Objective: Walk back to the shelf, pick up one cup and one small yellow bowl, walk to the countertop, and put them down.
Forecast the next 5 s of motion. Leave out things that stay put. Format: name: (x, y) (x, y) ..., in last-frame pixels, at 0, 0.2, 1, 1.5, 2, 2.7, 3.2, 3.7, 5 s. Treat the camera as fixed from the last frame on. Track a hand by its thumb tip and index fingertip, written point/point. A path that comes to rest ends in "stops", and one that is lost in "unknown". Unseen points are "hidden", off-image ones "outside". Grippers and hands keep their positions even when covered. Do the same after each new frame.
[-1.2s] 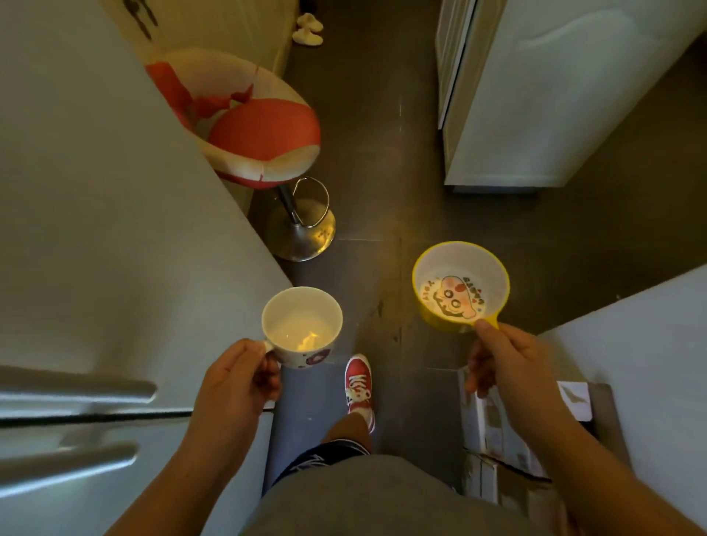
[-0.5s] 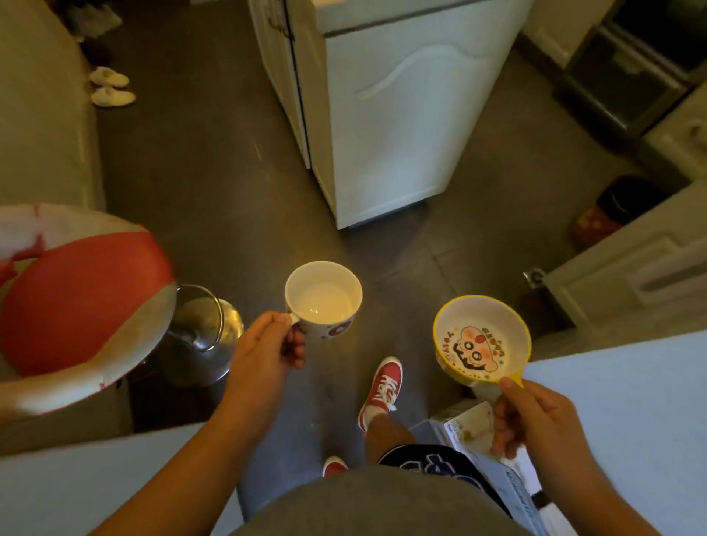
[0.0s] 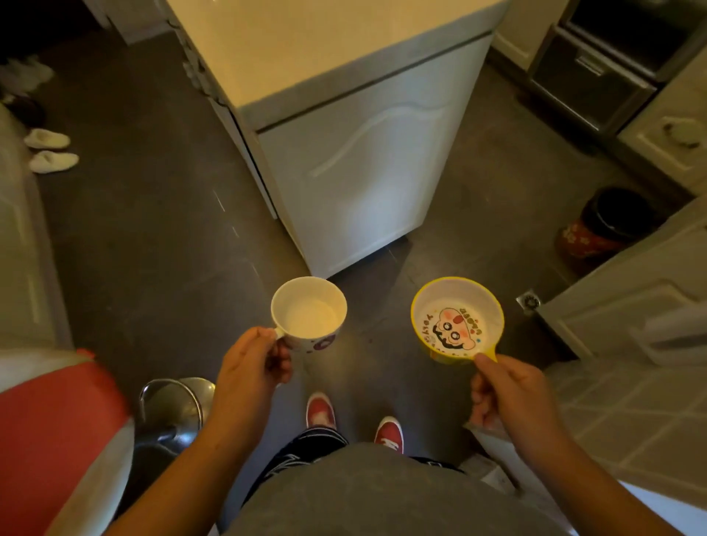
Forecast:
white cup with handle and printed design: (309, 314) (306, 249) (550, 106) (559, 70) (607, 5) outside outside outside outside
small yellow cartoon bowl with handle: (457, 319) (432, 245) (617, 216) (652, 95) (699, 50) outside outside outside outside
left hand: (273, 333)/(286, 352) (270, 262)/(283, 275) (517, 103)/(521, 110) (531, 65)/(541, 75) (579, 9)/(591, 5) outside outside outside outside
right hand: (476, 356)/(475, 388) (447, 276)/(442, 303) (615, 240)/(599, 251) (654, 117)/(651, 124) (706, 62)/(699, 78) outside outside outside outside

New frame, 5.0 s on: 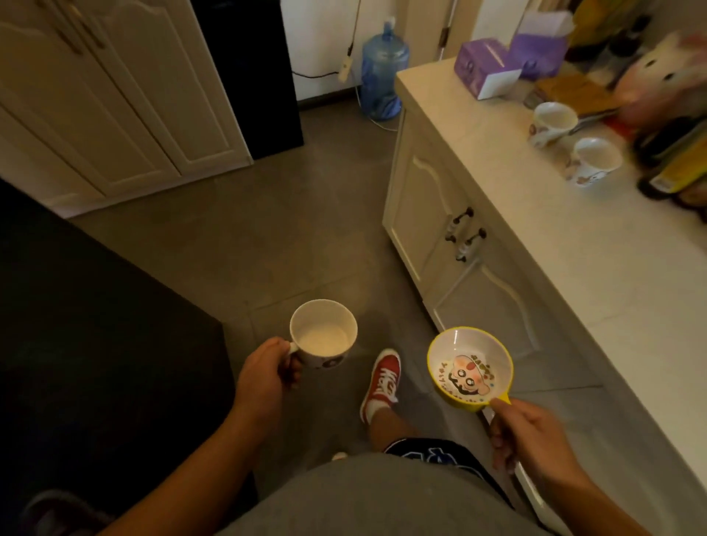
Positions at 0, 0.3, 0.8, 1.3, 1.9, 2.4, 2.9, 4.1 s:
white cup with handle and printed design: (324, 333) (336, 247) (337, 156) (405, 88) (491, 121) (508, 140) (504, 147) (501, 143)
small yellow cartoon bowl with handle: (471, 367) (455, 274) (420, 155) (472, 114) (546, 150) (568, 162) (568, 172) (550, 178)
left hand: (283, 344)/(296, 361) (299, 256)/(311, 263) (307, 161)/(316, 162) (381, 75)/(381, 80) (474, 106)/(469, 103) (493, 121)/(489, 127) (486, 126)/(486, 135) (481, 128)/(479, 134)
right hand: (492, 400)/(497, 438) (472, 301)/(476, 325) (435, 173)/(435, 188) (471, 131)/(456, 142) (537, 172)/(515, 177) (564, 180)/(541, 192) (564, 194)/(545, 202) (543, 198)/(522, 204)

